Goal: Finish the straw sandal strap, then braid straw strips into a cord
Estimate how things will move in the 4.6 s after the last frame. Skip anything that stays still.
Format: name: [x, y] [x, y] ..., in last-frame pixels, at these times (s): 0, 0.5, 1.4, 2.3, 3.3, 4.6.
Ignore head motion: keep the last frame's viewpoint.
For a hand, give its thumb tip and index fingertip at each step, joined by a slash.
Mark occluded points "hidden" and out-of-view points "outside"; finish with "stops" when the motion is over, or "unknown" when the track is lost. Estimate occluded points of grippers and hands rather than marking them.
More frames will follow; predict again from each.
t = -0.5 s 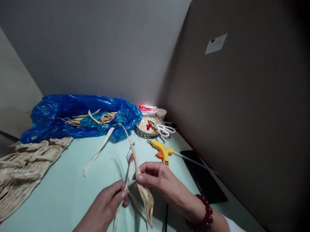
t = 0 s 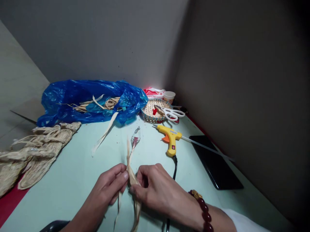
tan straw strip: [133, 179] [135, 183] [133, 180] [133, 186] [134, 195] [133, 200]
thin torn straw strip: hidden hidden hidden hidden [293, 50] [191, 132]
left hand: [132, 172]/[127, 184] [136, 177]/[135, 181] [136, 176]/[139, 171] [135, 183]/[142, 175] [138, 181]/[134, 186] [137, 183]/[135, 183]
right hand: [138, 187]/[143, 191] [135, 189]/[146, 192] [134, 178]/[136, 182] [136, 182]/[137, 186] [283, 101]/[275, 109] [130, 172]/[121, 184]

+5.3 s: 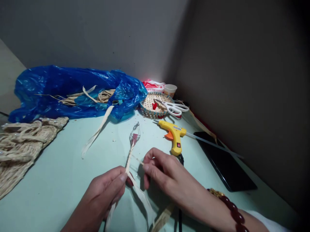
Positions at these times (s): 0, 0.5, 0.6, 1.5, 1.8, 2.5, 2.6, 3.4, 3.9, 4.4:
tan straw strip: [162, 218] [154, 176] [154, 176] [150, 174] [154, 170] [145, 188] [140, 199] [134, 184] [133, 180] [134, 177]
left hand: [133, 173]/[131, 188] [139, 178]/[134, 195] [141, 180]/[138, 190] [140, 176]/[137, 186] [140, 177]/[135, 187] [134, 173]/[132, 186] [131, 169]/[130, 185] [131, 172]/[129, 184] [134, 172]/[134, 182] [129, 166]/[124, 196]
right hand: [145, 164]/[146, 173] [139, 188]/[141, 194] [139, 192]/[140, 194] [133, 194]/[141, 190] [141, 180]/[145, 188] [143, 194]/[143, 195] [144, 205]/[142, 201] [139, 185]/[137, 180] [139, 177]/[139, 188] [140, 178]/[140, 193]

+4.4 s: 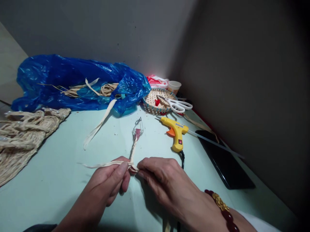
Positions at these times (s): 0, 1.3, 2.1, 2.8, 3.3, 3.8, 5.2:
left hand: [131, 159]/[125, 187] [136, 164]/[132, 183] [136, 171]/[133, 187] [133, 197]/[144, 187] [142, 166]/[138, 182] unknown
right hand: [142, 171]/[141, 185] [141, 172]/[153, 186] [136, 169]/[139, 184] [134, 171]/[135, 179] [141, 168]/[139, 182] [153, 179]/[145, 182] [140, 175]/[137, 172]

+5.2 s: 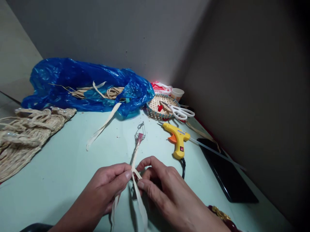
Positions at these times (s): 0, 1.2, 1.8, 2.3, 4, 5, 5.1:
left hand: [143, 172]/[139, 178] [134, 172]/[128, 188] [135, 172]/[126, 190] [136, 174]/[129, 190] [128, 196]/[130, 202] [142, 175]/[136, 183] [144, 174]/[138, 184]
right hand: [141, 180]/[138, 177] [141, 175]/[138, 173] [138, 196]/[130, 203] [134, 182]/[136, 182] [135, 183]/[129, 190] [142, 181]/[136, 191] [143, 182]/[135, 190]

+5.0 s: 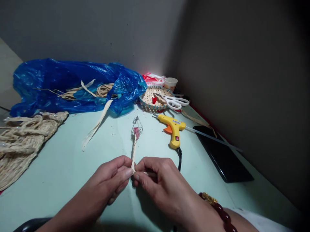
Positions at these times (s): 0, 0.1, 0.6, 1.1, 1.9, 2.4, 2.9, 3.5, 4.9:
left hand: [137, 168]/[133, 176] [139, 167]/[135, 177] [133, 169]/[126, 187] [134, 170]/[125, 185] [132, 179]/[124, 200] [131, 187]/[125, 213] unknown
right hand: [138, 174]/[133, 183] [139, 174]/[132, 183] [140, 178]/[140, 186] [133, 194]/[135, 206] [134, 173]/[136, 186] [135, 175]/[128, 186] [130, 179]/[127, 184] [137, 177]/[135, 174] [144, 185]/[139, 173]

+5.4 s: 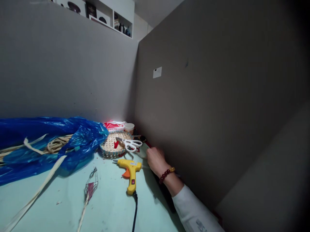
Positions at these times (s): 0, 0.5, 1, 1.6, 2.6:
thin torn straw strip: [144, 157] [141, 152] [95, 216] outside outside
right hand: [144, 158]/[146, 154] [142, 155]/[142, 154] [102, 207]/[101, 215] outside outside

